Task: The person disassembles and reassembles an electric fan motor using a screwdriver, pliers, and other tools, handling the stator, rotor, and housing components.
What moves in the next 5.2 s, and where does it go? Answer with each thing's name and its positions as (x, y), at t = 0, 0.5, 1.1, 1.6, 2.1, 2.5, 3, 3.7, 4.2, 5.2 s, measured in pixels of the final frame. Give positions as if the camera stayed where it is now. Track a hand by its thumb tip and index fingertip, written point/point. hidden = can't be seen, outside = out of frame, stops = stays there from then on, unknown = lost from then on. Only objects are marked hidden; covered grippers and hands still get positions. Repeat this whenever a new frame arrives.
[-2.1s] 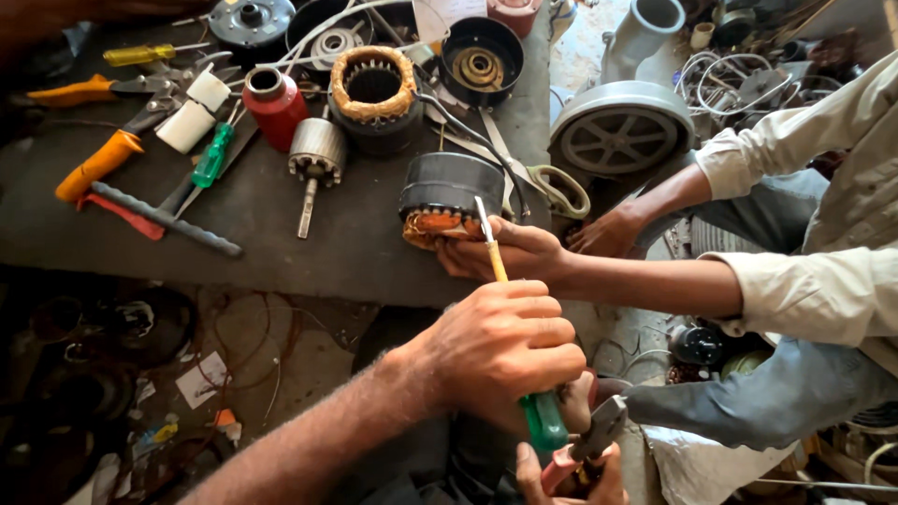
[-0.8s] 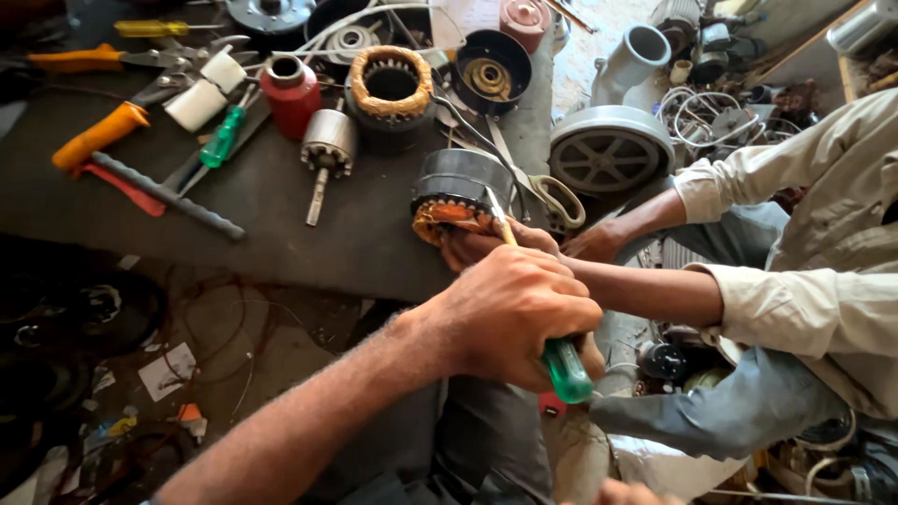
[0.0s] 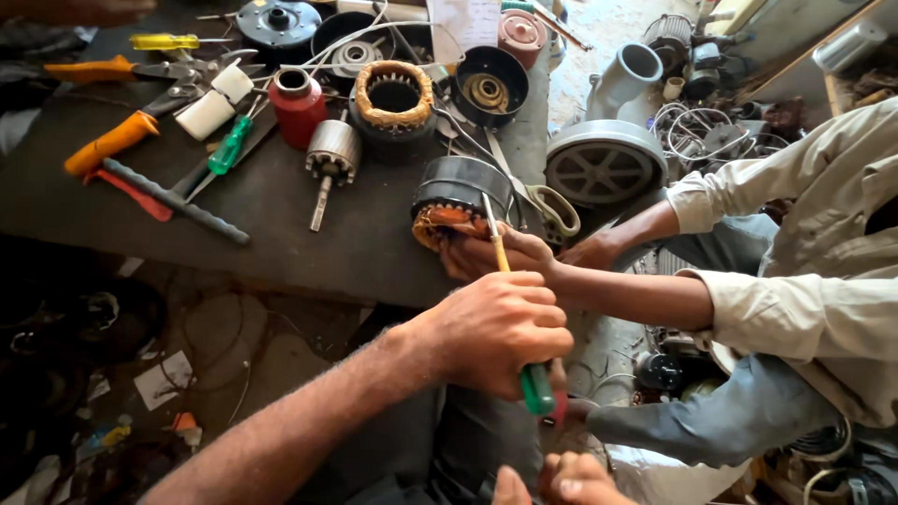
green-handled screwdriver with yellow shaft: (512, 303) (499, 318) (470, 311) (490, 313) (494, 312) (479, 259) (500, 315) (508, 273) (393, 272) (350, 252)
red-handled pliers: hidden (563, 504) (512, 490) (519, 502) outside (518, 500) (521, 497) (553, 484) (488, 456) (473, 419)
left hand: (542, 384)/(533, 356) (526, 387)/(510, 363) (503, 385)/(490, 358) (501, 388)/(501, 355) (490, 398)/(499, 362) (489, 340)/(493, 311) (509, 389)/(515, 353) (518, 353)/(525, 317) (452, 365)/(423, 292) (385, 284)/(385, 268)
right hand: (551, 446)/(543, 454) (536, 465)/(535, 473) (483, 459)/(519, 455) (472, 463)/(518, 467) (479, 457)/(530, 463) (502, 457)/(539, 487) (481, 458)/(538, 468) (502, 438)/(534, 446) (470, 455)/(492, 453) (458, 439)/(485, 410)

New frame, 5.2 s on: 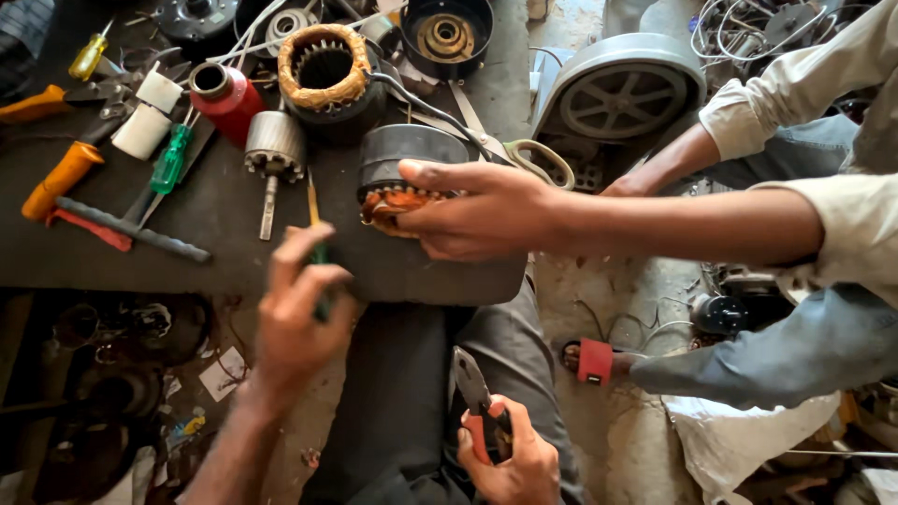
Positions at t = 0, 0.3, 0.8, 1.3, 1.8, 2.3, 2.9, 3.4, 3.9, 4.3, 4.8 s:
green-handled screwdriver with yellow shaft: (319, 250) (315, 232) (321, 224) stops
red-handled pliers: (480, 410) (484, 409) (494, 408) (508, 405) (529, 395) (549, 377) (560, 417) (547, 406) (597, 385) (540, 345) (491, 202)
black motor housing with green sticker: (413, 149) (413, 149) (434, 141) (400, 167) (345, 222) (349, 251) (357, 318) (364, 260) (388, 264) (397, 263) (357, 260)
stator with copper windings: (403, 203) (403, 203) (429, 187) (404, 220) (363, 282) (349, 315) (294, 336) (339, 308) (358, 307) (367, 307) (336, 309)
left hand: (348, 286)/(341, 271) (367, 258)/(330, 230) (476, 165)/(372, 159) (376, 206)/(352, 179) (245, 277)/(341, 231) (231, 291)/(331, 244) (231, 295)/(307, 253) (258, 286)/(310, 230) (313, 282)/(333, 229) (314, 280)/(345, 228) (239, 265)/(308, 250)
right hand: (465, 432)/(491, 399) (467, 429)/(495, 401) (476, 433)/(506, 406) (481, 433)/(519, 403) (482, 433)/(527, 401) (495, 454)/(536, 387) (507, 485)/(515, 464) (503, 484)/(520, 440) (511, 423)/(526, 382) (488, 422)/(496, 391) (448, 252)/(465, 208)

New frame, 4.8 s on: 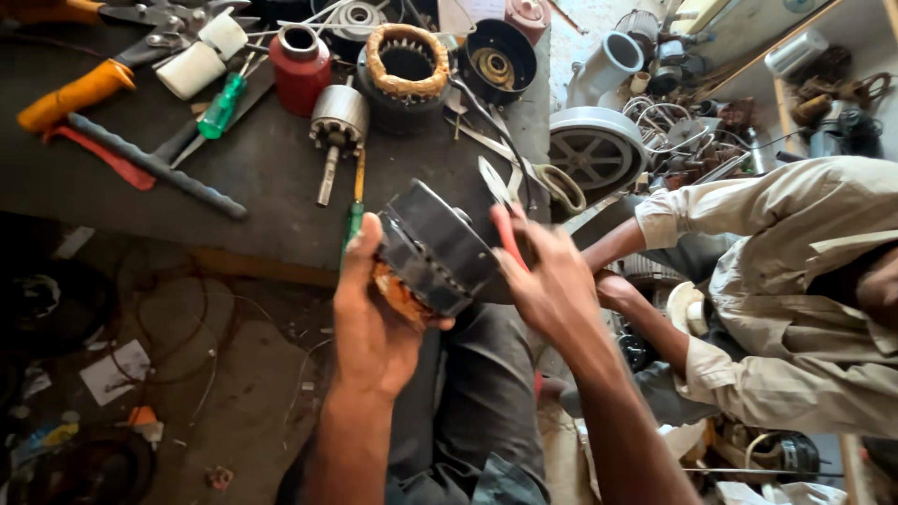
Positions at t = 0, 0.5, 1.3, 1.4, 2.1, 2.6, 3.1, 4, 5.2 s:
red-handled pliers: (507, 217) (477, 186) stops
black motor housing with green sticker: (446, 238) (487, 288) (685, 372) (692, 354) (651, 370) (610, 390) (612, 368) (556, 353) (310, 358)
stator with copper windings: (411, 281) (426, 307) (520, 410) (508, 388) (556, 348) (571, 399) (583, 387) outside hidden
left hand: (359, 218)/(415, 220) (403, 235)/(476, 227) (512, 349)/(571, 372) (479, 317)/(569, 354) (534, 291)/(590, 313) (564, 347)/(603, 375) (568, 346)/(598, 362) (539, 370)/(544, 371) (311, 421)/(321, 412)
right hand: (500, 250)/(516, 216) (462, 354)/(491, 214) (772, 333)/(642, 293) (763, 324)/(656, 292) (729, 375)/(650, 336) (660, 382)/(632, 367) (553, 414)/(583, 393) outside/(518, 499) (432, 404)/(442, 350)

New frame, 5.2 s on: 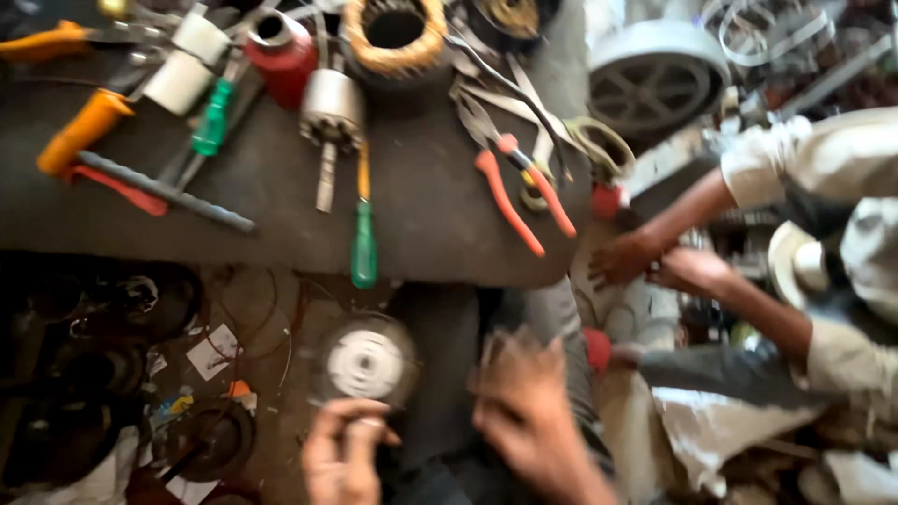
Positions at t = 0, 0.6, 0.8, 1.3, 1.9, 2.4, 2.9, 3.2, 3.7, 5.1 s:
black motor housing with green sticker: (365, 365) (554, 392) (525, 384) (532, 388) (538, 400) (544, 443) (541, 418) (529, 392) (529, 384) (412, 215)
silver rotor with shaft: (331, 109) (331, 109) (331, 109) (331, 109) (331, 109) (331, 109) (331, 109) (331, 109) (331, 109) (269, 214)
left hand: (373, 425)/(381, 416) (536, 445)/(510, 366) (563, 425)/(526, 347) (513, 359)/(517, 341) (504, 354)/(508, 360) (491, 325)/(486, 329) (317, 361)/(325, 353) (299, 257)/(285, 236) (443, 384)/(423, 351) (275, 261)/(290, 275)
right hand: (492, 403)/(496, 348) (604, 368)/(538, 336) (556, 362)/(501, 352) (582, 350)/(514, 345) (581, 351)/(504, 345) (581, 376)/(488, 386) (583, 357)/(489, 353) (594, 289)/(550, 288) (688, 249)/(644, 259) (341, 187)/(337, 95)

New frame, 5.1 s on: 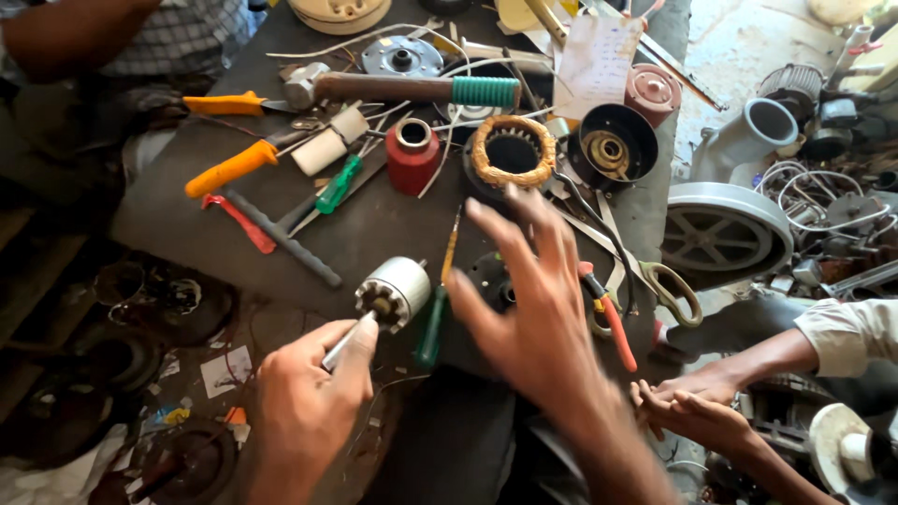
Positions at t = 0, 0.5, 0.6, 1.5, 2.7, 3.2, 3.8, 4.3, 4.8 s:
silver rotor with shaft: (393, 293) (395, 289) (395, 284) (383, 269) (387, 270) (389, 281) (382, 291) (333, 345) (287, 405)
left hand: (371, 326)/(374, 339) (376, 297)/(364, 278) (388, 287)/(369, 256) (368, 246)/(385, 234) (383, 256)/(387, 256) (392, 276)/(391, 268) (398, 297)/(373, 268) (346, 372)/(304, 295) (303, 452)/(294, 375)
right hand: (452, 284)/(476, 215) (402, 207)/(407, 161) (403, 208)/(408, 161) (450, 169)/(430, 137) (453, 167)/(426, 129) (426, 254)/(389, 222) (442, 279)/(388, 247) (408, 330)/(367, 292) (377, 369)/(321, 318)

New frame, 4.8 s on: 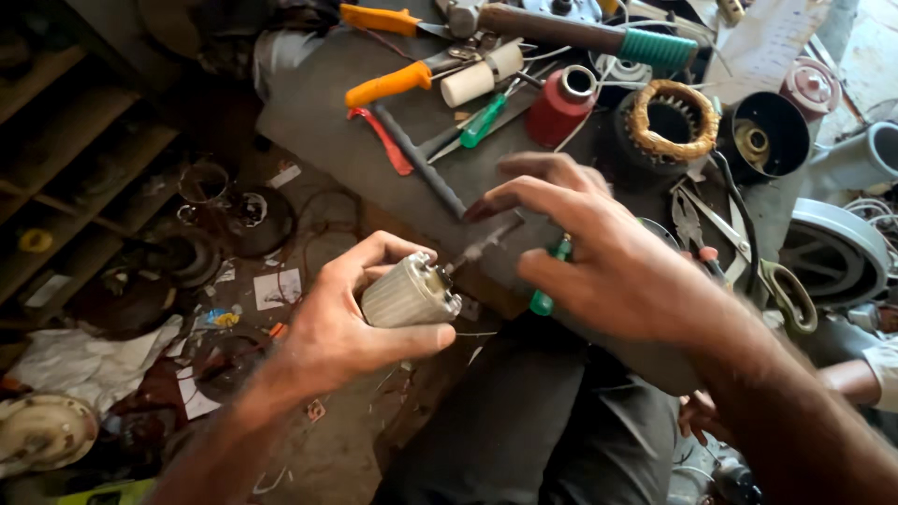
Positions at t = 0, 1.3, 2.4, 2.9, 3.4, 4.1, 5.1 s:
silver rotor with shaft: (411, 295) (412, 308) (426, 307) (452, 336) (438, 318) (431, 319) (466, 353)
left hand: (448, 333)/(434, 265) (410, 301)/(444, 290) (466, 334)/(425, 243) (473, 362)/(460, 269) (485, 344)/(445, 270) (407, 284)/(492, 333) (513, 388)/(481, 311)
right hand: (532, 274)/(487, 213) (517, 314)/(480, 248) (557, 324)/(479, 280) (554, 346)/(524, 291) (542, 387)/(493, 289) (509, 361)/(510, 276) (550, 303)/(550, 259)

